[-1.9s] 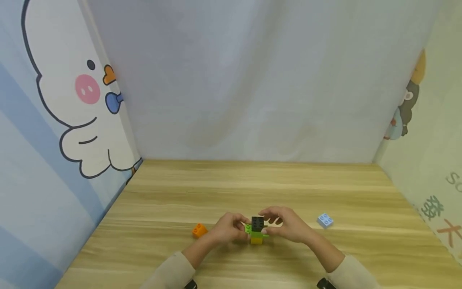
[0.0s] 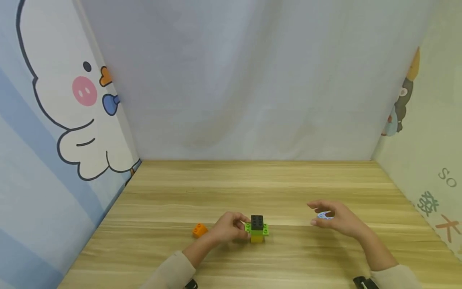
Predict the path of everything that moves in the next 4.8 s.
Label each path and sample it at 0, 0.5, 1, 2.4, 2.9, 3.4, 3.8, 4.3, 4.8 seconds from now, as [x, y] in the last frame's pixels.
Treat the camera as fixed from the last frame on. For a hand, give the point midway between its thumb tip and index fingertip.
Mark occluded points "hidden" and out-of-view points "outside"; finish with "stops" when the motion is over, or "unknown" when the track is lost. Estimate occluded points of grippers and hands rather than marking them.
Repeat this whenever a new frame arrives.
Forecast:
light blue toy brick: [324, 216] [324, 216] [324, 216] [325, 210] [326, 208] [320, 209] [311, 206] [304, 206] [293, 210]
right hand: [302, 208] [312, 209] [317, 211] [320, 208] [320, 206] [314, 207] [304, 205] [297, 204] [287, 207]

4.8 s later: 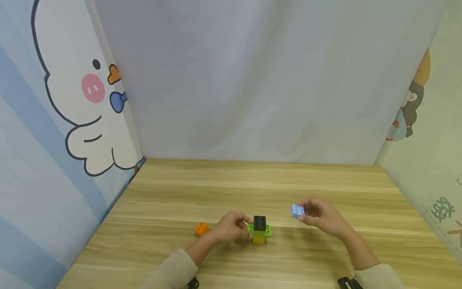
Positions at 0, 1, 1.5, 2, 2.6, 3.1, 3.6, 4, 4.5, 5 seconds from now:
light blue toy brick: [297, 211] [279, 215] [273, 215] [266, 216] [262, 217] stops
right hand: [291, 209] [275, 212] [270, 212] [262, 212] [258, 213] stops

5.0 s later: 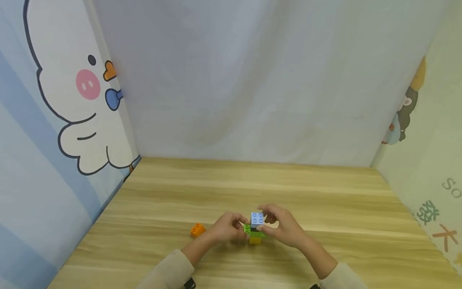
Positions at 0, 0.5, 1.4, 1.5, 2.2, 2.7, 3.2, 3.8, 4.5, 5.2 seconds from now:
left hand: [246, 227] [245, 227] [245, 227] [244, 227] [238, 227] [231, 224] [223, 222] [214, 218] [203, 222] [196, 227]
right hand: [254, 214] [255, 217] [258, 229] stops

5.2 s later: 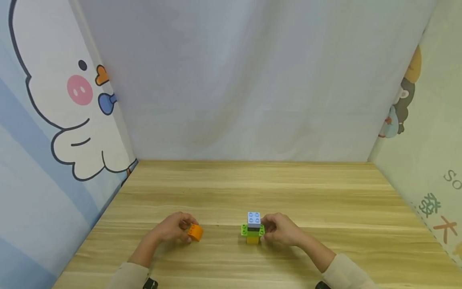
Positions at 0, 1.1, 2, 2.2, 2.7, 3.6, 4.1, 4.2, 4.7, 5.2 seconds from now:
orange curved toy brick: [196, 232] [203, 222] [216, 217] [219, 216] [226, 215] [237, 212] [244, 210] [246, 210] [252, 212] [253, 214]
left hand: [193, 229] [201, 219] [213, 214] [215, 212] [221, 211] [232, 209] [239, 206] [240, 207] [245, 209] [246, 211]

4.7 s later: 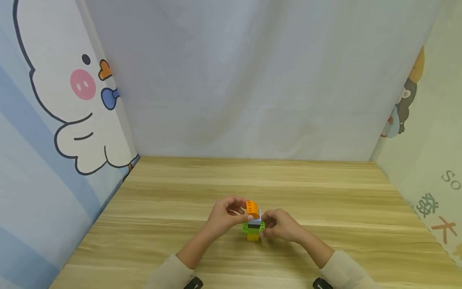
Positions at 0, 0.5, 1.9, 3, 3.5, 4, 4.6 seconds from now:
light blue toy brick: [256, 220] [256, 220] [256, 220] [258, 219] [255, 210] [255, 205] [255, 199]
orange curved toy brick: [253, 209] [254, 210] [255, 210] [257, 208] [253, 199] [253, 193] [252, 189]
yellow, green and black brick stack: [253, 230] [253, 230] [253, 230] [253, 229] [252, 224] [252, 220] [251, 216]
left hand: [246, 206] [247, 208] [250, 209] [251, 204] [248, 195] [247, 192] [247, 187]
right hand: [256, 225] [255, 225] [254, 226] [256, 225] [254, 219] [254, 214] [253, 208]

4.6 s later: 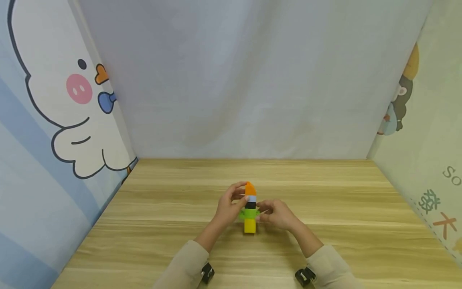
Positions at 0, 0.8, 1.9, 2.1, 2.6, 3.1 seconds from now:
right hand: [252, 208] [253, 199] stops

